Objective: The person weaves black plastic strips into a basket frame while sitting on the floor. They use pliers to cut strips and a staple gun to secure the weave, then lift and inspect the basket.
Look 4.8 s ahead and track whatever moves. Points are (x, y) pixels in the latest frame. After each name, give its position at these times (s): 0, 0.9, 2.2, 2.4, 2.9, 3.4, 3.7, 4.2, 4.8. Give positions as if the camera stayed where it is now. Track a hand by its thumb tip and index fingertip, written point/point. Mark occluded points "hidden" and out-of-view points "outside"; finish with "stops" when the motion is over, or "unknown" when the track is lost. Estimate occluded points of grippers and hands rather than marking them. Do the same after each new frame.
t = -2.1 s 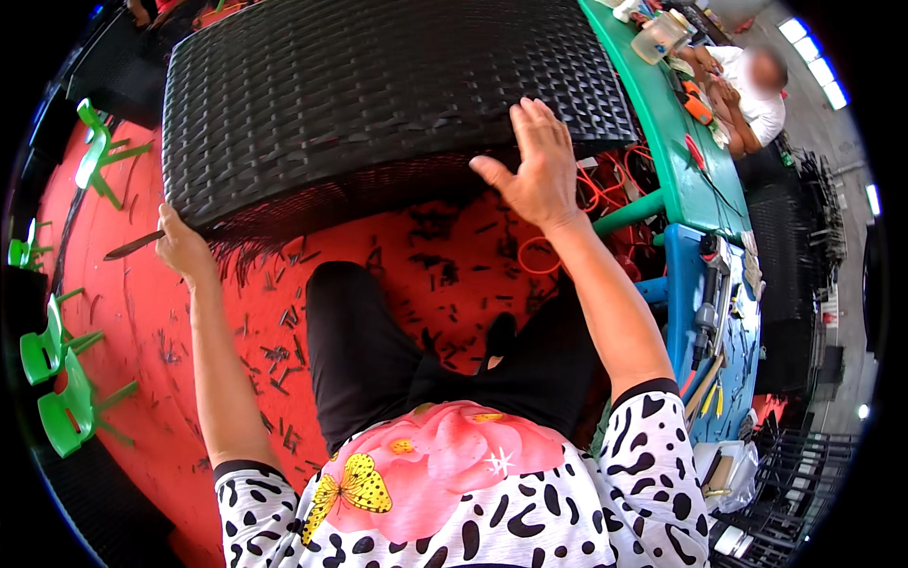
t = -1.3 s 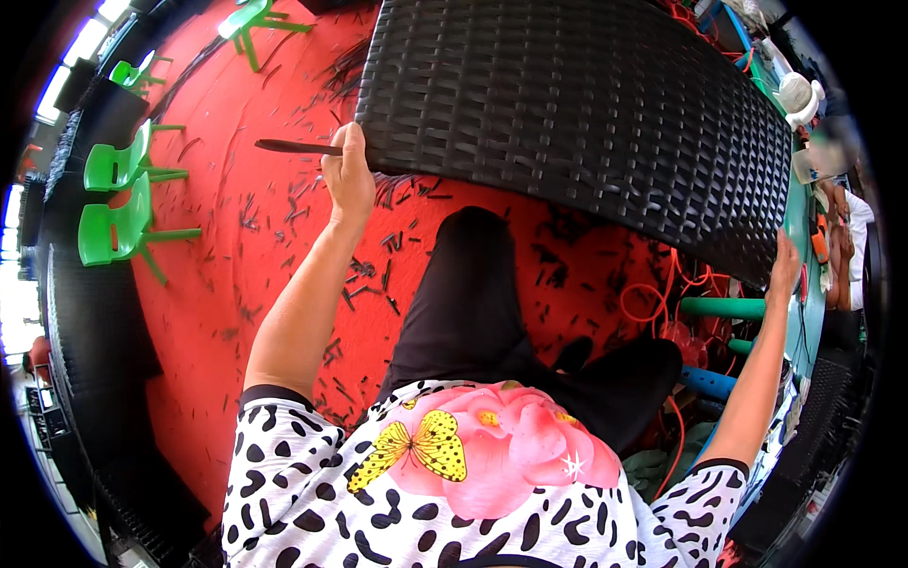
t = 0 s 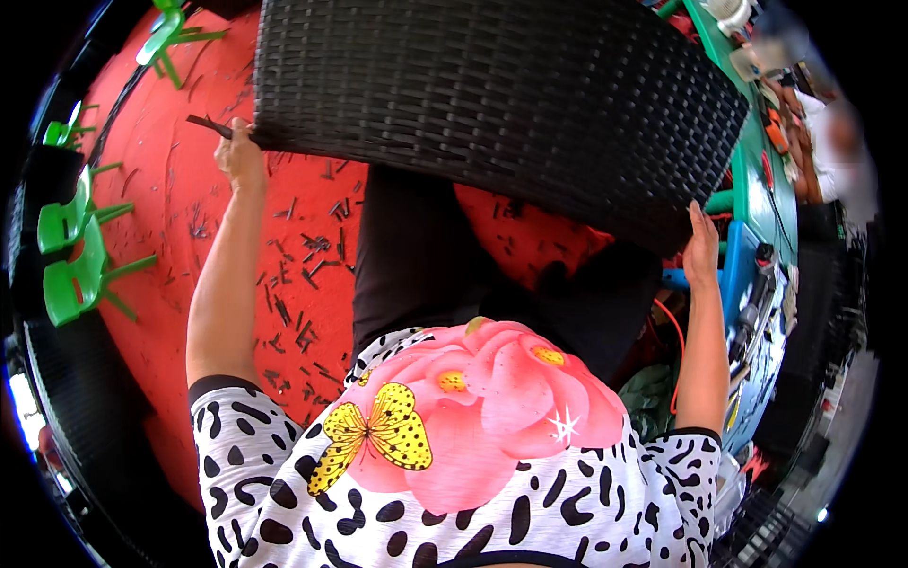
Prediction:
black woven basket frame: (490, 97) (530, 109) (570, 83) (516, 73) (562, 78) (548, 66) (542, 63) (547, 62) (533, 63)
flat dark strip-like weaving tool: (213, 126) (177, 81) (184, 30) (183, 31) (187, 30) (191, 41) (188, 32) (211, 23) (212, 26)
left hand: (236, 119)/(251, 122) (203, 84)/(206, 93) (205, 33)/(214, 42) (206, 33)/(216, 44) (208, 31)/(219, 46) (210, 36)/(210, 47) (209, 33)/(213, 45) (228, 25)/(226, 45) (234, 21)/(241, 37)
right hand: (696, 203)/(686, 200) (724, 228)/(708, 207) (722, 230)/(729, 214) (693, 236)/(724, 218) (662, 224)/(693, 196) (625, 214)/(662, 169) (595, 203)/(627, 146) (583, 191)/(603, 126) (535, 155)/(539, 96)

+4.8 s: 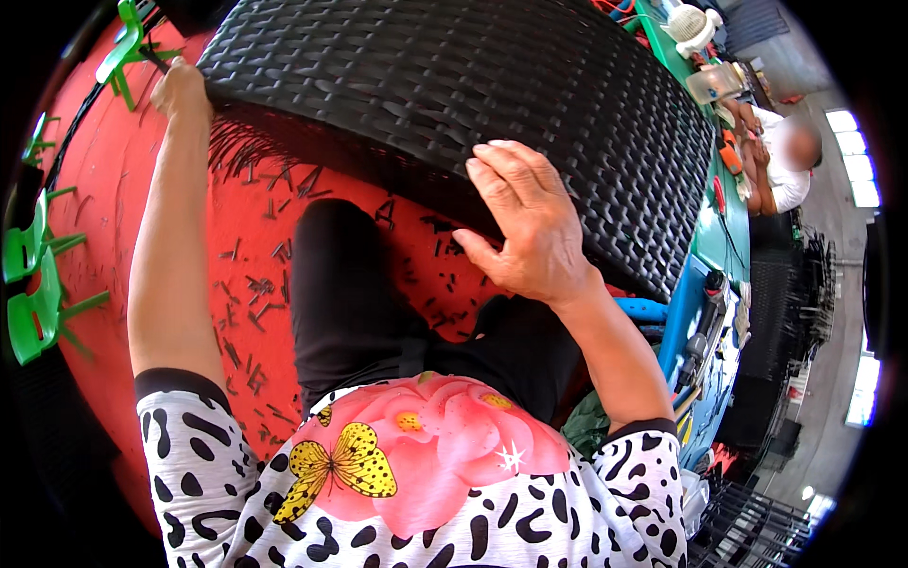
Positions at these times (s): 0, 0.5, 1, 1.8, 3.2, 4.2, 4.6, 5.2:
black woven basket frame: (475, 114) (454, 99) (451, 79) (408, 75) (441, 89) (482, 113) (503, 128) (507, 123)
flat dark strip-like weaving tool: (156, 61) (157, 58) (159, 66) (154, 83) (144, 115) (126, 117) stops
left hand: (177, 56)/(184, 72) (181, 58)/(191, 69) (187, 64)/(193, 78) (175, 79)/(194, 92) (166, 111)/(175, 119) (153, 110)/(166, 113) stops
right hand: (470, 226)/(476, 165) (449, 179)/(465, 156) (420, 151)/(433, 81) (330, 99)/(341, 28) (591, 37)/(624, 53) (619, 54)/(640, 60) (663, 97)/(676, 95) (699, 96)/(692, 96)

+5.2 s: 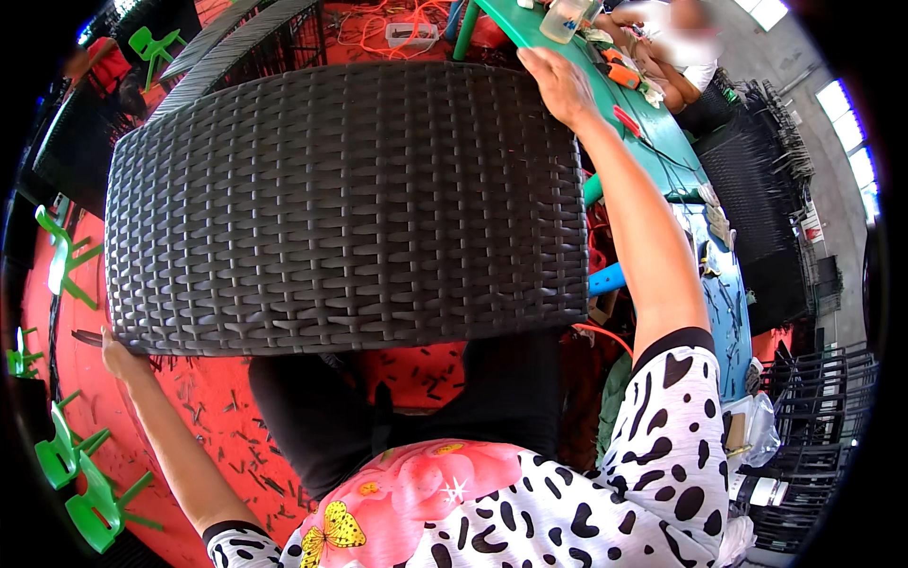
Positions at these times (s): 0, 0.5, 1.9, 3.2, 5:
black woven basket frame: (352, 210) (361, 219) (357, 219) (351, 222) (361, 235)
right hand: (514, 53)/(517, 55) (528, 59)/(532, 70) (581, 140)/(547, 148) (583, 183)/(552, 189) (587, 249)/(564, 247)

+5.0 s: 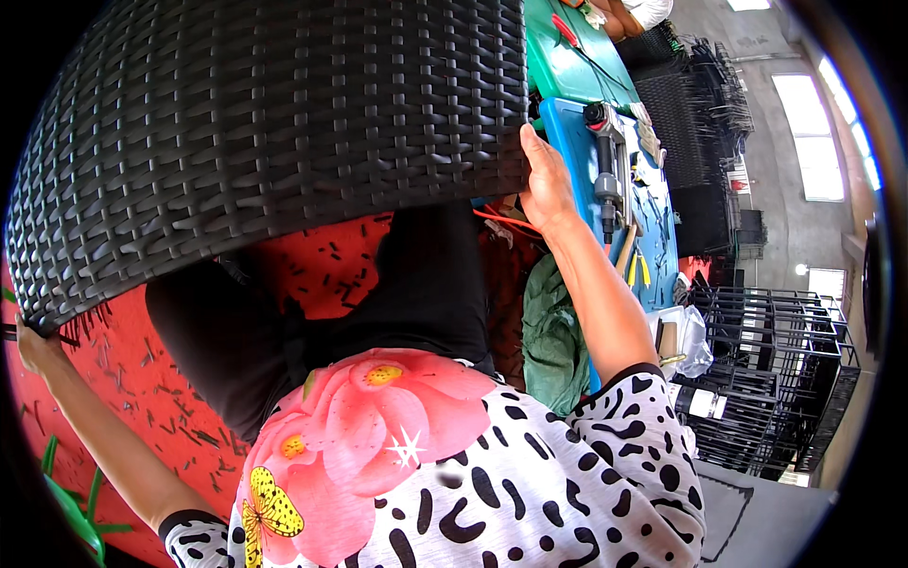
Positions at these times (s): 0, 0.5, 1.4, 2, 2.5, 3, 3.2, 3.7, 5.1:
black woven basket frame: (270, 121) (277, 124) (285, 133) (271, 124) (241, 125) (192, 107) (197, 112) (163, 135) (104, 172)
right hand: (526, 129)/(498, 128) (532, 138)/(498, 137) (516, 156)/(498, 151) (482, 153)/(498, 142) (406, 151)/(424, 141) outside outside (174, 1)/outside unknown

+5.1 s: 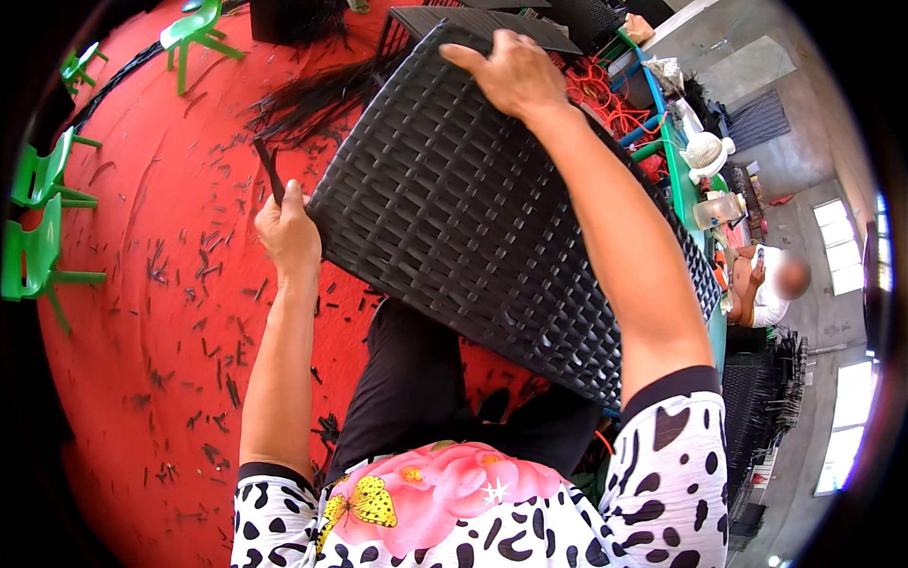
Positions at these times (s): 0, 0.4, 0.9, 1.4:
black woven basket frame: (490, 213) (465, 212) (479, 205) (477, 196)
right hand: (445, 58)/(507, 46) (417, 53)/(489, 37) (429, 33)/(483, 31) (404, 56)/(468, 27)

